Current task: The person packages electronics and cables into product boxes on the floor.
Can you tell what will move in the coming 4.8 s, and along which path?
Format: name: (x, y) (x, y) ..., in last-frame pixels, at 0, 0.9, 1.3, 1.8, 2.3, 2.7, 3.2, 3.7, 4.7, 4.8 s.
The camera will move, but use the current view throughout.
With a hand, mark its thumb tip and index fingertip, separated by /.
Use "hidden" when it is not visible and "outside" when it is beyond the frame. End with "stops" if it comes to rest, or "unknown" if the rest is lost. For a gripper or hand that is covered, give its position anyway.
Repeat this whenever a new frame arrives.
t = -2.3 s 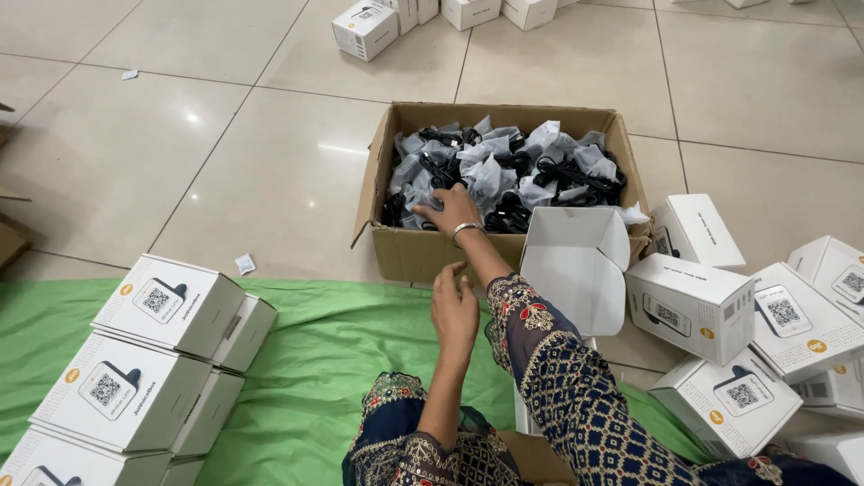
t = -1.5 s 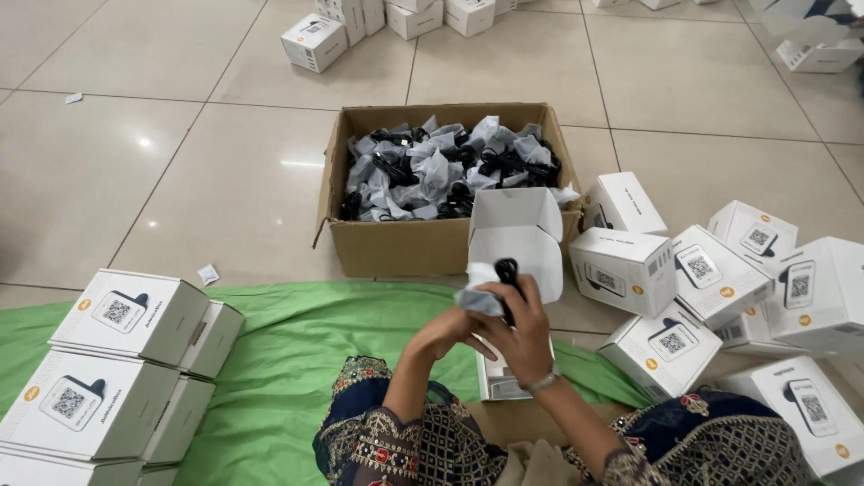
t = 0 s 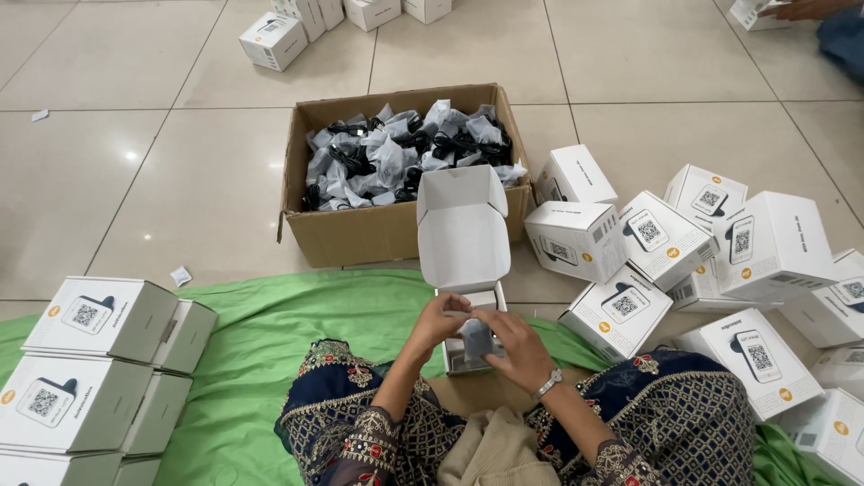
bagged charger with black cable: (477, 337) (473, 324) (475, 328) (475, 323) (472, 316) (473, 316) (475, 310) stops
left hand: (470, 314)/(467, 307) (458, 339)/(462, 315) (452, 339)/(458, 306) (451, 338)/(458, 307) (450, 331)/(458, 309) (450, 329)/(458, 309) (449, 330)/(457, 306) (451, 325)/(457, 302) (474, 330)/(460, 302) (466, 324)/(458, 303)
right hand: (486, 356)/(475, 313) (487, 334)/(478, 306) (487, 337)/(481, 305) (485, 340)/(481, 306) (484, 331)/(478, 303) (482, 334)/(483, 305) (478, 323)/(480, 296) (475, 320)/(479, 303) (479, 356)/(475, 299) (483, 348)/(476, 299)

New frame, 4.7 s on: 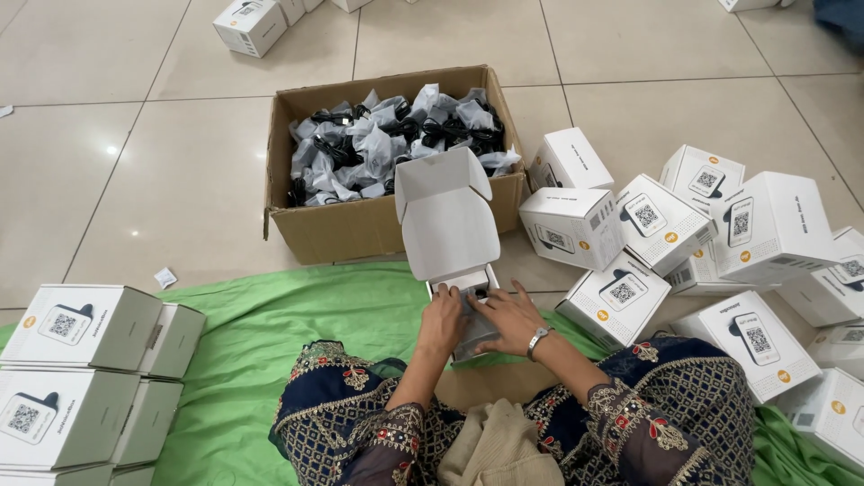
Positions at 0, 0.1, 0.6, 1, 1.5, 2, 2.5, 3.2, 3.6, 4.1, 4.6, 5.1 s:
white product box with QR code print: (456, 274) (455, 273) (459, 274) (459, 276) (461, 279) (462, 278) (465, 280) (476, 305) (479, 313) (484, 321) (485, 332) (496, 326)
left hand: (471, 325)/(456, 297) (462, 318)/(453, 297) (458, 302)/(438, 303) (459, 328)/(434, 303) (462, 325)/(440, 309) (443, 296)/(432, 282) (436, 268)/(406, 261) (417, 265)/(448, 256) (438, 270)/(454, 259) (450, 286)/(445, 264) (460, 299)/(439, 291) (461, 306)/(441, 306)
right hand: (476, 352)/(471, 294) (480, 343)/(472, 294) (467, 323)/(467, 298) (464, 309)/(470, 299) (466, 331)/(471, 274) (473, 324)/(473, 282) (485, 321)/(473, 284) (485, 333)/(488, 313) (495, 341)/(499, 330) (532, 329)/(526, 315) (500, 322)/(511, 310) (531, 306)/(511, 303)

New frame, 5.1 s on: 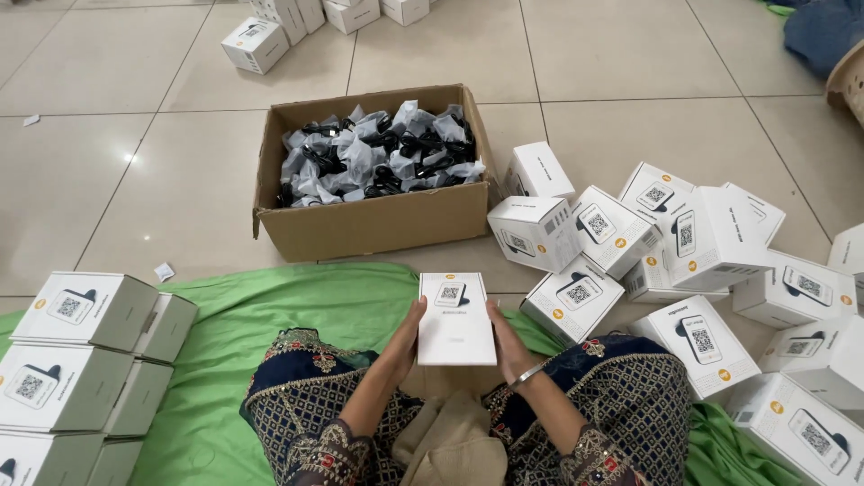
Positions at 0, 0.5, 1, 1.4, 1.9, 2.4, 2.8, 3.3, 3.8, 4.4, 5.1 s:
white product box with QR code print: (455, 319) (453, 300) (446, 285) (430, 295) (49, 412) outside outside outside hidden hidden hidden
white product box with QR code print: (572, 300) (572, 300) (572, 300) (572, 300) (572, 300) (572, 300) (572, 300) (572, 300) (584, 286) (523, 285) (467, 300)
left hand: (428, 302)/(415, 304) (416, 276)/(417, 277) (425, 284)/(412, 257) (410, 275)/(401, 271) (90, 417)/(75, 392) outside outside (216, 342)/(195, 325) (541, 286)/(523, 267) (516, 272)/(495, 262) (421, 275)/(431, 272)
right hand: (491, 303)/(479, 302) (487, 269)/(480, 271) (465, 286)/(483, 249) (452, 318)/(461, 263) (181, 401)/(144, 336) outside outside (270, 360)/(258, 311) (580, 299)/(613, 281) (537, 322)/(563, 305) (541, 289)/(504, 292)

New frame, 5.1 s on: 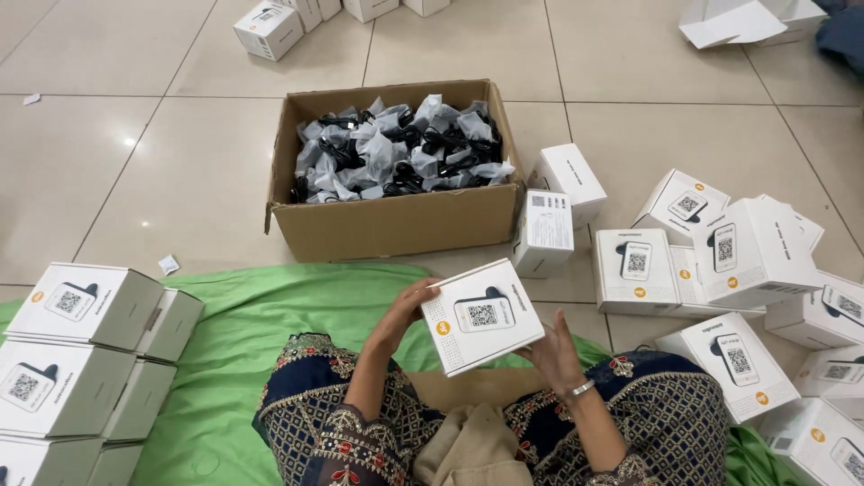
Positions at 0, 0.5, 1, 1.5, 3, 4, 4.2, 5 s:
white product box with QR code print: (482, 317) (458, 338) (485, 291) (472, 280) (497, 295) (454, 291) stops
left hand: (436, 290)/(444, 285) (455, 298)/(431, 269) (476, 380)/(489, 306) (473, 333)/(452, 276) (458, 296)/(464, 300) (405, 229)/(381, 203) (405, 229)/(387, 203) (403, 227)/(389, 207)
right hand: (562, 311)/(519, 309) (480, 366)/(498, 337) (512, 340)/(508, 338) (500, 319)/(497, 317) (482, 353)/(487, 317) (456, 164)/(453, 170) (447, 151)/(437, 139) (415, 150)/(433, 133)

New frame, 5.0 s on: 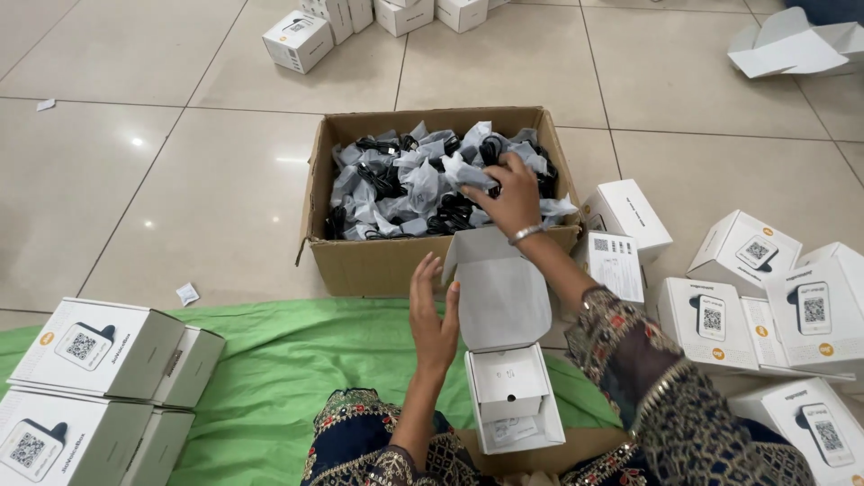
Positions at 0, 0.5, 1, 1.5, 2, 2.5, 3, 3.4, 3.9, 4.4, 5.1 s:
bagged charger with black cable: (477, 167) (525, 389) (540, 414) (546, 437) (543, 433) (593, 432) (511, 405) (525, 412) (541, 391) (512, 392) (513, 389)
left hand: (457, 284)/(439, 259) (506, 363)/(517, 357) (504, 398)/(492, 356) (487, 385)/(492, 357) (501, 388)/(503, 379) (503, 415)/(506, 414) (488, 390)/(473, 382) (528, 362)/(526, 366) (523, 375)/(525, 372) (505, 378)/(491, 364) (482, 404)/(489, 372)
right hand: (465, 192)/(485, 174) (513, 421)/(519, 389) (549, 430)/(539, 418) (556, 468)/(547, 456) (549, 461)/(545, 450) (613, 460)/(595, 445) (522, 402)/(516, 395) (545, 443)/(536, 415) (549, 405)/(541, 394) (517, 416)/(511, 377) (519, 410)/(517, 374)

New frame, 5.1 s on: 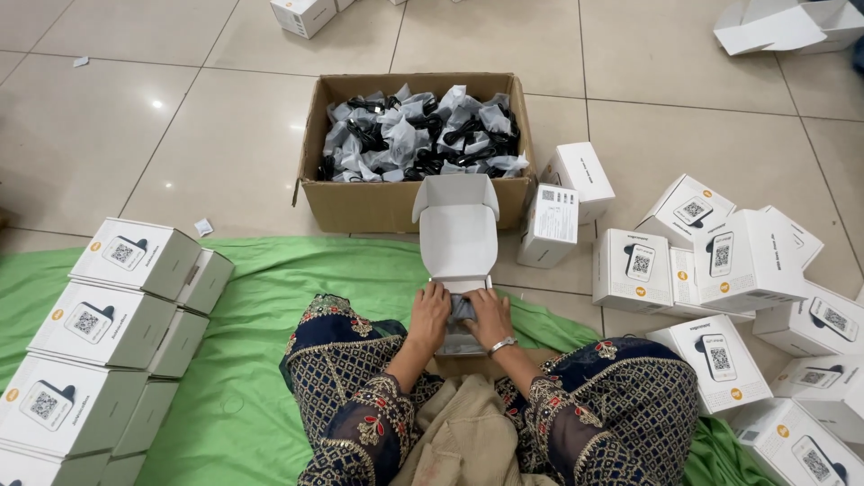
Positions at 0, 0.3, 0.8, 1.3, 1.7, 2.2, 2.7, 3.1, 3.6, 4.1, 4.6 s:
white product box with QR code print: (459, 278) (458, 278) (457, 277) (457, 278) (456, 274) (458, 277) (462, 275) (461, 311) (465, 310) (468, 312) (463, 330)
left hand: (433, 317)/(440, 292) (435, 317)/(441, 297) (434, 314)/(441, 298) (439, 306)/(445, 294) (437, 299)/(424, 278) (434, 281)/(423, 273) (393, 234)/(425, 234) (386, 263)/(418, 259) (435, 271)/(434, 267) (434, 273)/(434, 267) (443, 307)/(426, 287)
right hand: (464, 326)/(465, 297) (464, 322)/(464, 296) (459, 320)/(466, 302) (458, 325)/(465, 305) (456, 301)/(466, 279) (470, 321)/(472, 285) (482, 314)/(482, 290) (509, 315)/(510, 307) (513, 315)/(506, 303) (515, 315)/(505, 304) (522, 305)/(508, 304)

